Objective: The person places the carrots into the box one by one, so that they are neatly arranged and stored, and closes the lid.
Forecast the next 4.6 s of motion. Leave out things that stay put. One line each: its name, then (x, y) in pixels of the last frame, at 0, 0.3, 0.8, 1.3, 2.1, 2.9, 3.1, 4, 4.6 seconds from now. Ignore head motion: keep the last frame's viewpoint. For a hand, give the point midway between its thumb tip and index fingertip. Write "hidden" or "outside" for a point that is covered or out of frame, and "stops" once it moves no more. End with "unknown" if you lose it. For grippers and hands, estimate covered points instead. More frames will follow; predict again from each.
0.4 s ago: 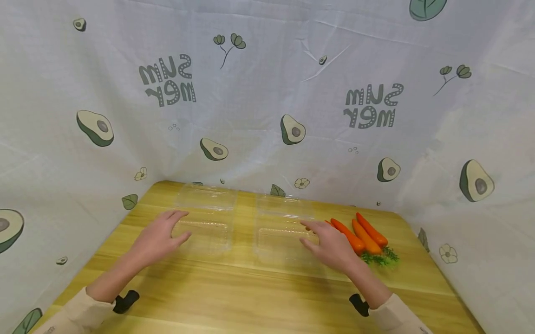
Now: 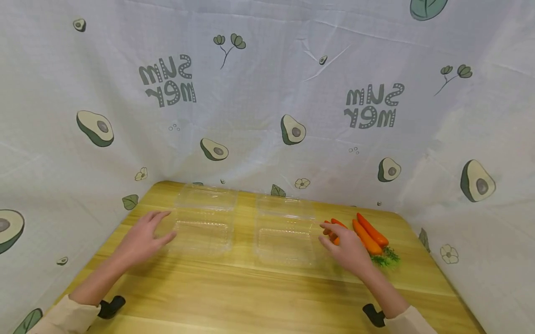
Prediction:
orange carrot with green top: (337, 238) (337, 238) (337, 238) (337, 238) (339, 240) (338, 241) (338, 242) (340, 236) (335, 223)
right hand: (330, 233) (340, 233) (354, 238) (356, 245) (358, 248) (356, 259) (357, 259) (360, 247) (354, 235)

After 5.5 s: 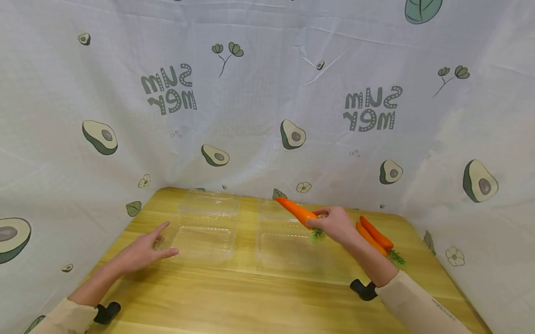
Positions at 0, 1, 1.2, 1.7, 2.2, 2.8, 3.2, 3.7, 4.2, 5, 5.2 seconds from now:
orange carrot with green top: (298, 212) (251, 211) (242, 213) (225, 217) (211, 220) (204, 229) stops
right hand: (319, 221) (270, 216) (262, 217) (246, 221) (229, 223) (222, 231) (224, 233) (231, 235) (226, 227) (259, 223) (275, 221)

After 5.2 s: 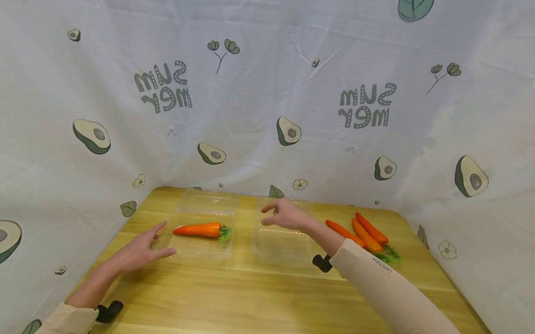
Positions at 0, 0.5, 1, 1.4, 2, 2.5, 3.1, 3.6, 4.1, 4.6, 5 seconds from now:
orange carrot with green top: (345, 233) (345, 233) (345, 233) (345, 233) (345, 233) (345, 233) (346, 241) (347, 238) (344, 235) (342, 227) (330, 213)
right hand: (270, 220) (301, 224) (328, 227) (346, 232) (364, 237) (368, 241) (367, 254) (365, 253) (365, 252) (365, 238) (356, 228)

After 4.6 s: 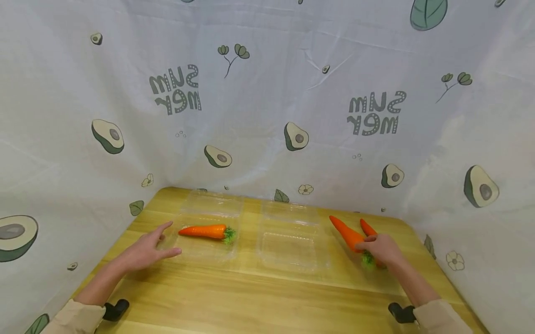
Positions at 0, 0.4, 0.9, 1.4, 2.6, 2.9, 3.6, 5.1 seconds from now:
orange carrot with green top: (349, 235) (339, 222) (314, 214) (281, 210) (218, 226) (209, 231) (207, 244) (204, 249)
left hand: (184, 237) (184, 236) (184, 237) (184, 236) (187, 236) (186, 237) (187, 236) (187, 213)
right hand: (370, 246) (361, 235) (335, 225) (303, 220) (242, 229) (232, 231) (232, 247) (250, 214)

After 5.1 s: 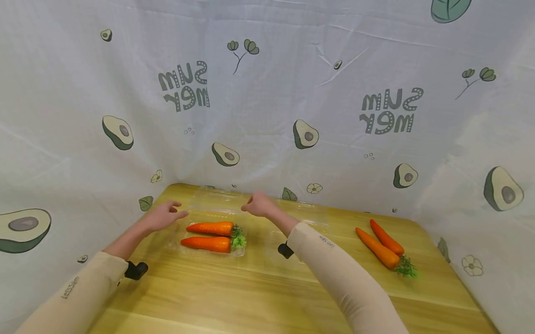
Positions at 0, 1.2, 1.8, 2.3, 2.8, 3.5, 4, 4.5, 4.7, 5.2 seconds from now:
clear plastic hinged box: (213, 226) (212, 225) (213, 220) (210, 221) (211, 223) (210, 229) (208, 235) stops
left hand: (193, 211) (198, 207) (197, 204) (193, 195) (190, 190) (182, 206) (180, 228) (176, 240) (179, 242) (177, 251)
right hand: (256, 214) (255, 216) (260, 207) (261, 208) (258, 208) (256, 219) (254, 229) (255, 236) (256, 238) (255, 240)

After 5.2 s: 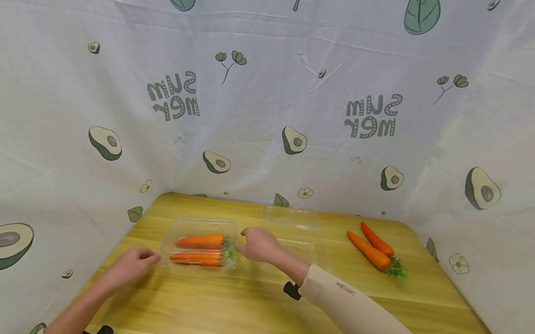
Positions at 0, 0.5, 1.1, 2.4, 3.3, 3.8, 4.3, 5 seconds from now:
orange carrot with green top: (199, 258) (199, 258) (197, 250) (193, 246) stops
clear plastic hinged box: (199, 244) (200, 245) (197, 237) (193, 235) stops
left hand: (168, 259) (169, 264) (168, 257) (165, 252) (180, 233) (242, 257) (265, 257) (271, 253)
right hand: (247, 245) (248, 263) (242, 255) (229, 257) (260, 238) (298, 231) (325, 233) (353, 237)

